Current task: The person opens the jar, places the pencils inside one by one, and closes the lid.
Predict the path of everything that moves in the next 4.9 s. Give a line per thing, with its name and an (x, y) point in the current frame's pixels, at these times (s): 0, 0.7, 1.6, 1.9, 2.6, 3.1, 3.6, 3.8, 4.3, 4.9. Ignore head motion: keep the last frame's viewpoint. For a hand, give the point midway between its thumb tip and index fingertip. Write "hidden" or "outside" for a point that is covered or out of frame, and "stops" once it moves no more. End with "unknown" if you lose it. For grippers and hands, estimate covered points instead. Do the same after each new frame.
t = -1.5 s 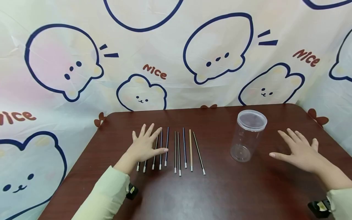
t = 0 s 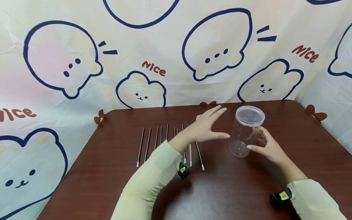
left hand: (224, 121) (248, 114) (253, 119) (252, 119) (253, 116) (254, 115) (253, 119) (254, 117) (252, 114) (251, 115)

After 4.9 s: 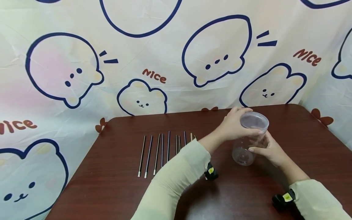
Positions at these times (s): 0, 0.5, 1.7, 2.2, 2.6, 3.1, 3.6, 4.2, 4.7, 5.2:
clear round plastic lid: (254, 122) (253, 122) (255, 117) (246, 119) (236, 128) (230, 149) (227, 167) (221, 188) (218, 198) (216, 199)
left hand: (254, 121) (253, 119) (255, 118) (246, 119) (236, 128) (231, 149) (227, 168) (220, 189) (217, 199) (215, 200)

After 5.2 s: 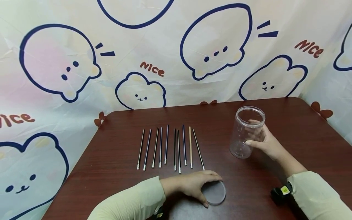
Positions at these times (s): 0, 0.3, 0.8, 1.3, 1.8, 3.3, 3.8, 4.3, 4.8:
left hand: (213, 193) (213, 193) (214, 188) (203, 171) (185, 155) (140, 141) stops

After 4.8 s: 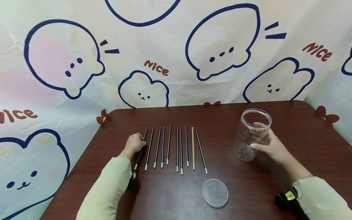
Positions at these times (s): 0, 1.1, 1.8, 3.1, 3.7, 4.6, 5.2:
black striped pencil: (141, 149) (149, 130) (181, 117) (231, 92) (242, 95) (248, 108) (249, 115)
left hand: (140, 141) (148, 122) (178, 108) (224, 81) (235, 84) (243, 88) (247, 88)

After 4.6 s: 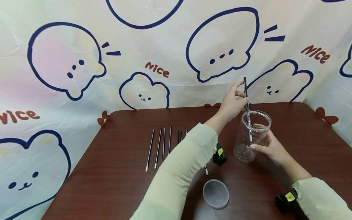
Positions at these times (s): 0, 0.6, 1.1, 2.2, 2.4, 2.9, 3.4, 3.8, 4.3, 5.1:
black striped pencil: (248, 109) (249, 116) (249, 124) (247, 130) (249, 131) (250, 135) stops
left hand: (243, 89) (247, 90) (250, 100) (253, 106) (254, 108) (258, 114) (244, 103) (217, 108) (188, 117) (158, 130)

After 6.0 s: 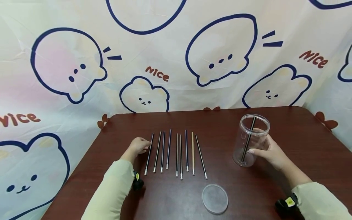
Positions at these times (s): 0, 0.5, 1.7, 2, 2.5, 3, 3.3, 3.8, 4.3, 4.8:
dark blue pencil: (149, 154) (147, 154) (148, 142) (157, 132) (175, 120) (190, 110) (203, 99) (233, 87) (255, 91) (259, 104)
left hand: (147, 143) (147, 147) (146, 133) (155, 122) (173, 108) (189, 95) (202, 85) (231, 72) (254, 76) (259, 94)

